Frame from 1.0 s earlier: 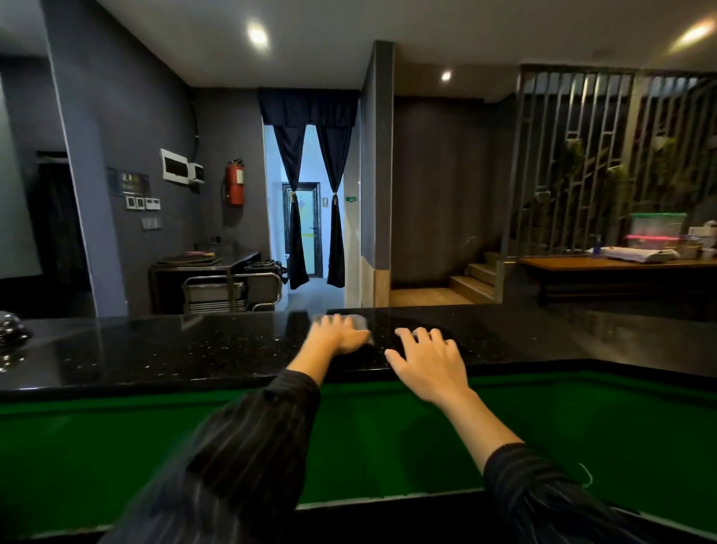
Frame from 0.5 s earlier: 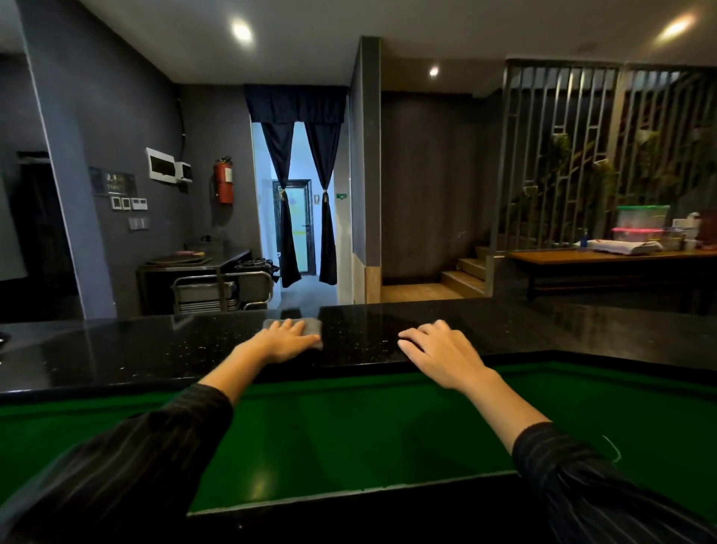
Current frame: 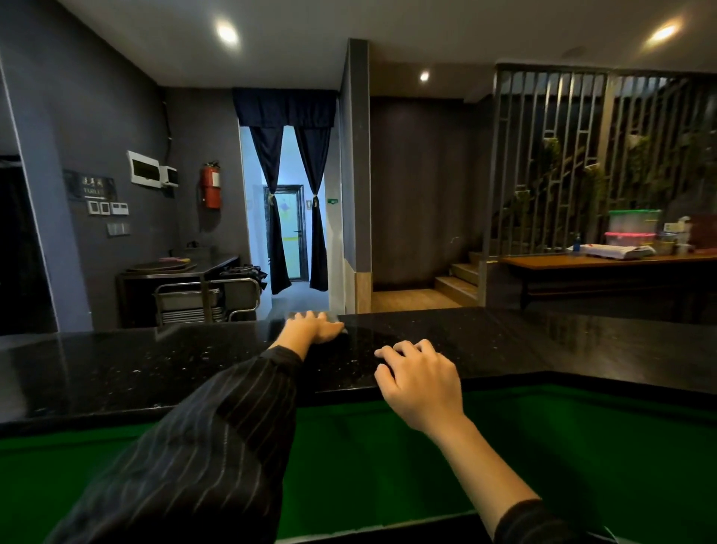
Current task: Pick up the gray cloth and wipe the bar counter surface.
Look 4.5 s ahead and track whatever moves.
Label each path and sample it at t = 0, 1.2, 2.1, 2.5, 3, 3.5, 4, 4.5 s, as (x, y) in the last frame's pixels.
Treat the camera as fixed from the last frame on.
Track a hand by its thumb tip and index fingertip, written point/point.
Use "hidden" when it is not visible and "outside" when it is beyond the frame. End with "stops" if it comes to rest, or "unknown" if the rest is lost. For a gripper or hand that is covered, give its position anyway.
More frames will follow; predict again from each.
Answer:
gray cloth: (319, 324) (411, 324) (276, 357) (409, 337) (429, 382) (320, 355) (305, 344) (46, 363)
left hand: (343, 326)/(323, 314) (421, 340)/(420, 324) (282, 357)/(284, 342) (429, 339)/(417, 329) (443, 385)/(437, 350) (139, 383)/(164, 368) outside outside
right hand: (384, 360)/(377, 344) (424, 359)/(429, 347) (459, 362)/(472, 342) (466, 359)/(466, 331) (448, 324)/(462, 317) (243, 361)/(299, 346) (252, 349)/(293, 335) (23, 388)/(42, 370)

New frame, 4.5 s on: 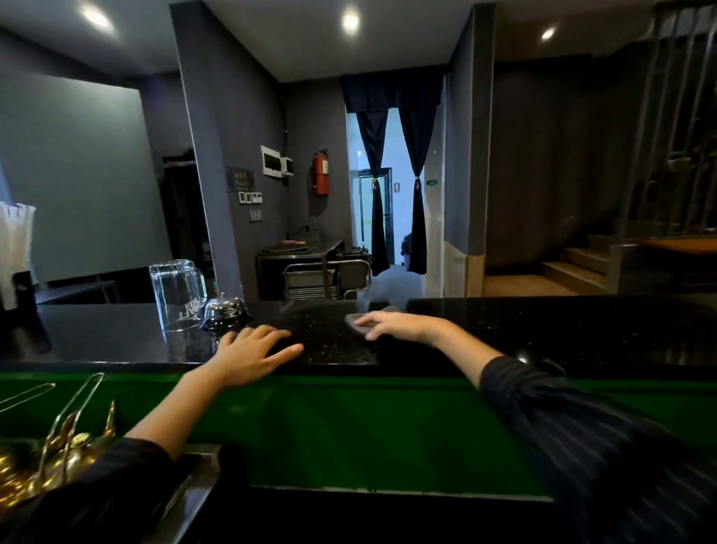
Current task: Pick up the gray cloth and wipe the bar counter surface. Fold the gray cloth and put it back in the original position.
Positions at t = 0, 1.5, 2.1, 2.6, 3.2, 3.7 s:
gray cloth: (372, 322) (303, 336) (212, 352) (227, 410) (277, 406) (179, 340)
left hand: (303, 348)/(295, 333) (197, 383)/(217, 344) (169, 373)/(174, 364) (220, 365)/(240, 386) (245, 383)/(252, 387) (148, 335)/(150, 327)
right hand: (369, 340)/(362, 328) (259, 340)/(285, 331) (219, 383)/(191, 351) (257, 446)/(206, 364) (298, 408)/(295, 406) (207, 343)/(215, 317)

